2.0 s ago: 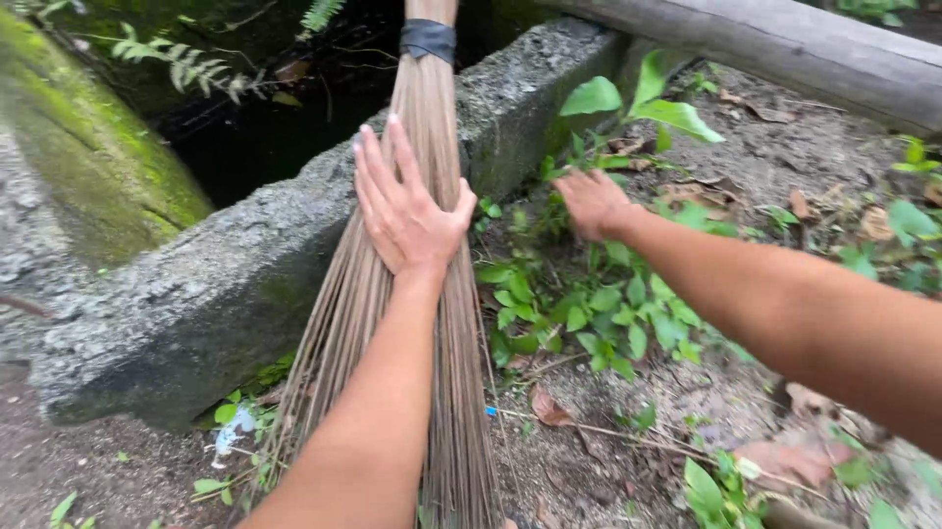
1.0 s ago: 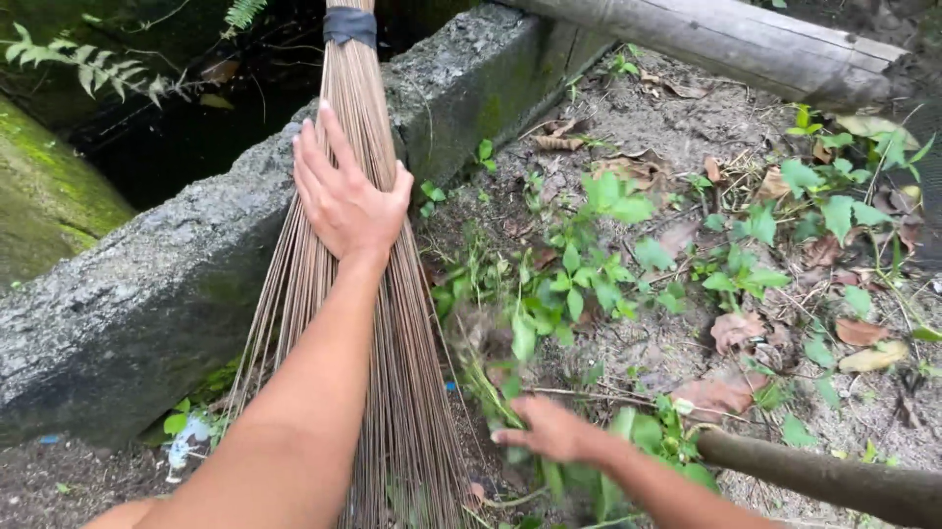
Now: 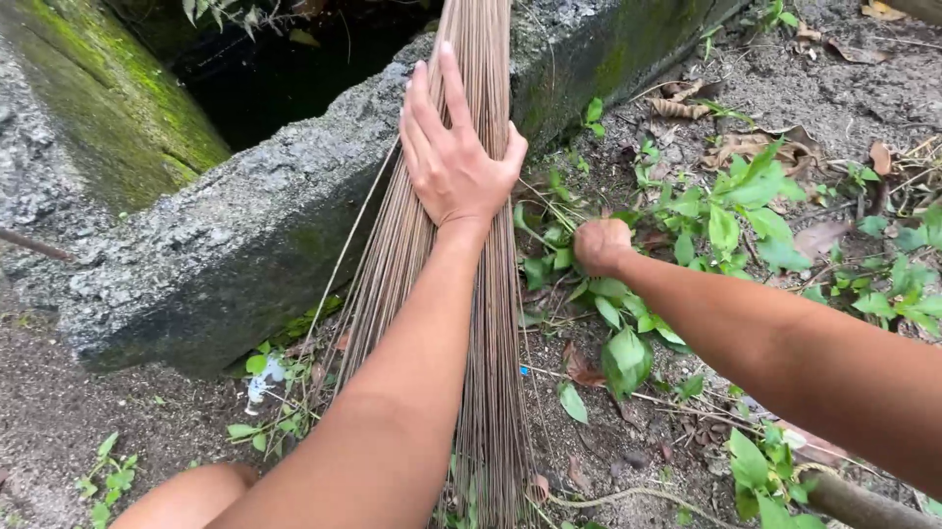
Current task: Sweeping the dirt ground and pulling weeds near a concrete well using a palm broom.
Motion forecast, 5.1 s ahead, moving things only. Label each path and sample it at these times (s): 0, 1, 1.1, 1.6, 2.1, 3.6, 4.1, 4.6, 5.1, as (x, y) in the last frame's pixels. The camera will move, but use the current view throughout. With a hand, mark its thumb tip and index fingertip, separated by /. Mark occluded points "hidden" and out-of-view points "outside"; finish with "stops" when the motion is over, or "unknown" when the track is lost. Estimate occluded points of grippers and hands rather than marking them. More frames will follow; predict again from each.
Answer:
palm stick broom: (456, 235) (444, 210) (444, 206) (455, 228) (451, 236) (437, 228) (432, 228) (419, 231) (427, 227)
bunch of leafy green weeds: (603, 287) (581, 335) (591, 323) (651, 274) (563, 376) (640, 304) (607, 325) (692, 274) (625, 215)
left hand: (505, 123)/(440, 47) (495, 107)/(428, 33) (492, 118)/(423, 45) (508, 130)/(447, 53) (508, 136)/(449, 60) (498, 126)/(436, 62) (489, 126)/(423, 55) (477, 124)/(409, 49) (478, 127)/(413, 54)
right hand: (587, 245)/(593, 249) (613, 304)/(611, 308) (632, 259)/(627, 288) (645, 246)/(686, 224) (566, 354)/(575, 354) (599, 278)/(565, 247) (588, 296)/(596, 294) (716, 247)/(726, 236) (615, 181)/(607, 154)

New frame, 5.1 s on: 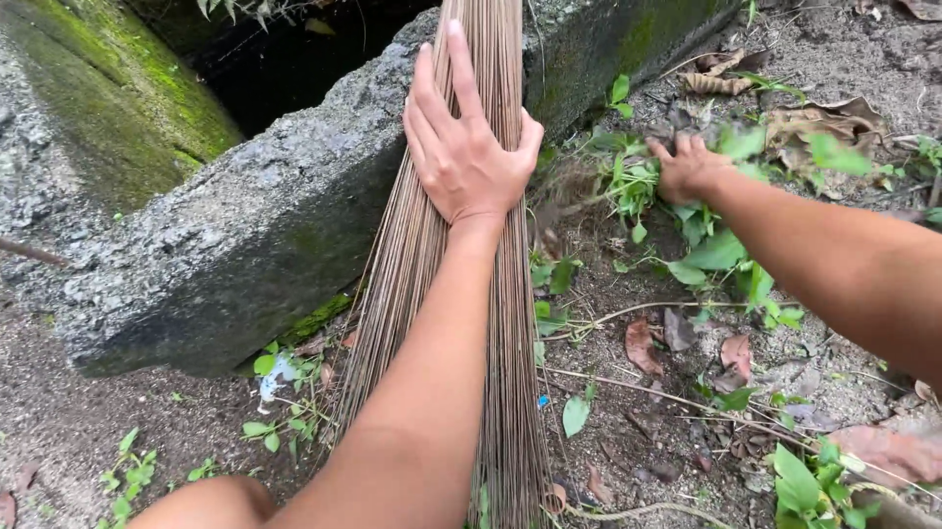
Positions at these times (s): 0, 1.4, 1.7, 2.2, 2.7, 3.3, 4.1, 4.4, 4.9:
palm stick broom: (464, 228) (457, 225) (456, 224) (464, 225) (447, 228) (458, 214) outside outside outside
bunch of leafy green weeds: (677, 206) (715, 240) (612, 253) (617, 252) (674, 297) (651, 317) (488, 342) outside hidden
left hand: (519, 113)/(448, 32) (508, 113)/(433, 37) (514, 111)/(439, 33) (522, 117)/(449, 45) (511, 115)/(436, 37) (522, 97)/(447, 21) outside outside outside
right hand: (665, 168)/(655, 137) (704, 219)/(723, 233) (573, 234)/(570, 216) (510, 262)/(502, 246) (653, 304)/(668, 279) (653, 308)/(670, 304) (493, 274)/(483, 284) outside/(53, 502) outside

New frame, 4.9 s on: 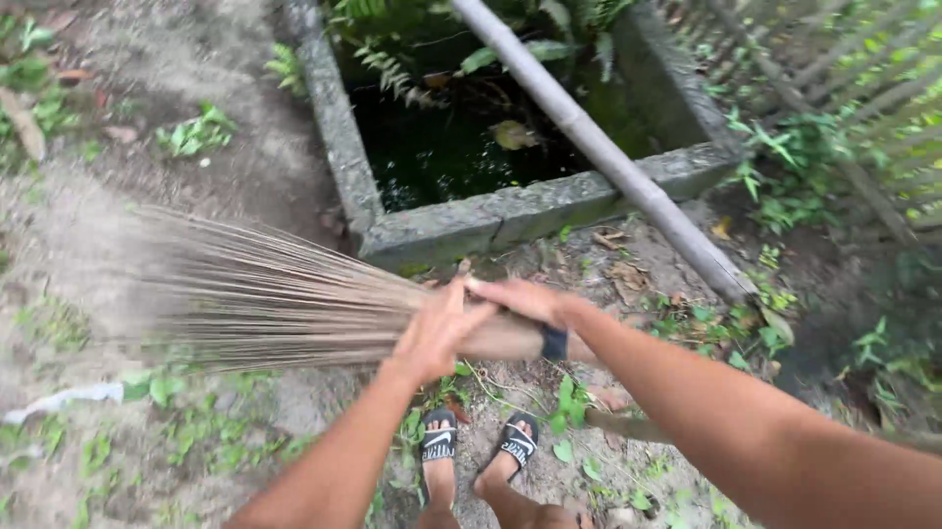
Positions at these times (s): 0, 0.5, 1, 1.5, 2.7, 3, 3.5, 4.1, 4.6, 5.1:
palm stick broom: (368, 309) (516, 319) (577, 271) (574, 304) (721, 299) (647, 339) (662, 332) (631, 348) (582, 370) (569, 358)
large dry tan leaf: (630, 279) (630, 279) (630, 279) (630, 279) (640, 278) (644, 278) (610, 289) (558, 307) (196, 376) (196, 376)
left hand: (444, 348)/(494, 304) (490, 346)/(509, 382) (600, 305)/(581, 291) (598, 331)/(574, 320) (591, 347)/(589, 350) (586, 374)/(589, 384) (596, 369)/(595, 379) (585, 372)/(578, 389) (571, 404)/(566, 419) (498, 382)/(505, 388)
right hand: (472, 291)/(479, 310) (591, 414)/(583, 406) (639, 311)/(623, 323) outside/(646, 465) (689, 334)/(685, 345) (689, 408)/(677, 391) (666, 388)/(663, 377) (651, 418)/(643, 404) (643, 482)/(636, 416) (610, 444)/(608, 392)

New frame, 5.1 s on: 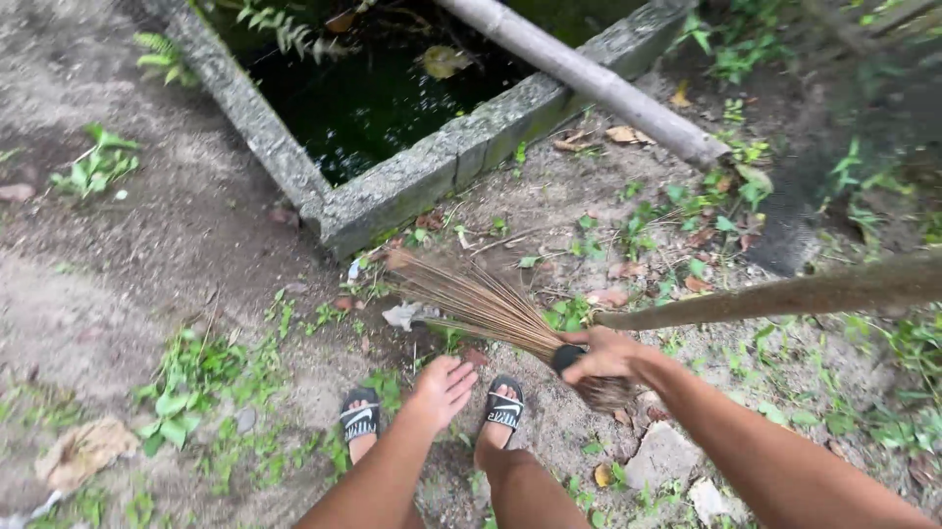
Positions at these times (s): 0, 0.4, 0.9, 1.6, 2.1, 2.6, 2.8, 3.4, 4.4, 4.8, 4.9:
palm stick broom: (508, 313) (589, 288) (579, 287) (497, 301) (451, 323) (589, 299) (512, 330) (509, 346) (561, 307) (494, 295) (466, 323)
crumpled white paper scrap: (409, 314) (409, 314) (409, 314) (409, 314) (409, 314) (409, 314) (409, 314) (404, 298) (428, 269) hidden hidden
left hand: (454, 355)/(467, 357) (408, 344)/(419, 344) (390, 361)/(404, 361) (396, 361)/(410, 363) (418, 370)/(427, 373) (439, 368)/(449, 369) (443, 368)/(449, 371) (542, 375)/(547, 381) (469, 350)/(483, 356) (449, 347)/(463, 347) (434, 363)/(449, 364)
right hand: (564, 386)/(558, 333) (599, 343)/(610, 320) (654, 364)/(647, 310) (595, 370)/(579, 314) (505, 393)/(504, 354) (615, 367)/(628, 349) (501, 375)/(518, 373) (584, 434)/(542, 432) (634, 350)/(622, 320) (532, 324)/(543, 314) (535, 351)/(531, 319)

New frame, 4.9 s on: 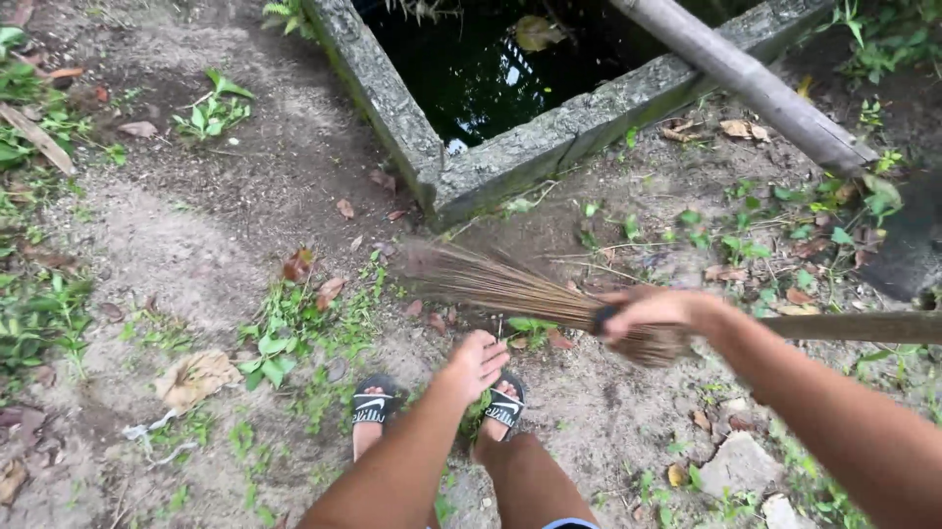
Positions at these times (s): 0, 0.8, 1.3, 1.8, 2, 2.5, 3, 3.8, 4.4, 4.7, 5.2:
palm stick broom: (530, 297) (480, 325) (525, 320) (378, 316) (439, 299) (477, 308) (468, 324) (495, 434) (315, 352) (232, 325) (519, 319)
left hand: (483, 331)/(496, 335) (445, 331)/(449, 342) (401, 312)/(411, 318) (385, 339)/(408, 363) (406, 333)/(420, 337) (416, 340)/(428, 345) (420, 347)/(434, 350) (458, 384)/(469, 390) (296, 368)/(309, 390) (283, 338)/(322, 374) (459, 303)/(465, 309)
right hand: (604, 339)/(596, 304) (561, 377)/(545, 370) (507, 344)/(502, 352) (412, 386)/(417, 360) (424, 329)/(431, 337) (462, 355)/(482, 342) (504, 418)/(520, 376) outside/(544, 488) (289, 383)/(287, 399) (270, 392)/(266, 405) (535, 291)/(520, 295)

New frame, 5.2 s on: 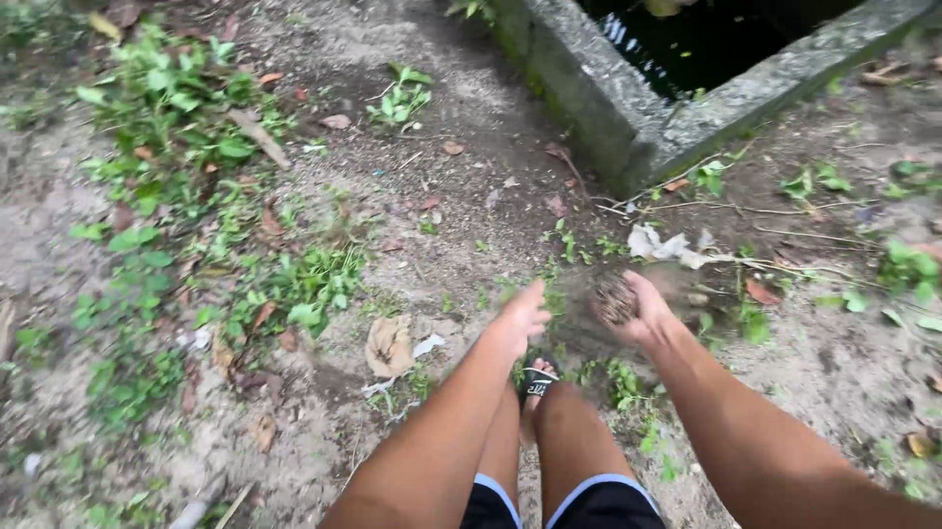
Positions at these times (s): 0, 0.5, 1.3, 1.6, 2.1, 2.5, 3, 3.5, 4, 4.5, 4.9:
palm stick broom: (603, 301) (475, 228) (436, 75) (194, 23) outside outside (98, 231) outside (223, 525) outside outside
large dry tan leaf: (389, 345) (389, 345) (389, 345) (389, 345) (389, 345) (389, 345) (389, 345) (389, 345) outside outside outside
small loose leafy sprig: (402, 97) (402, 97) (402, 97) outside outside hidden hidden hidden hidden hidden hidden
left hand: (541, 288)/(544, 293) (469, 245)/(492, 283) (365, 126)/(384, 139) (236, 87)/(272, 89) (266, 59)/(293, 66) (237, 95)/(263, 96) (140, 193)/(183, 204) outside/(445, 522) outside outside outside
right hand: (620, 272)/(604, 277) (484, 262)/(483, 250) (421, 92)/(419, 104) (230, 26)/(234, 48) (352, 17)/(356, 28) outside/(192, 0) (136, 196)/(154, 206) outside (249, 491)/(255, 482) outside outside

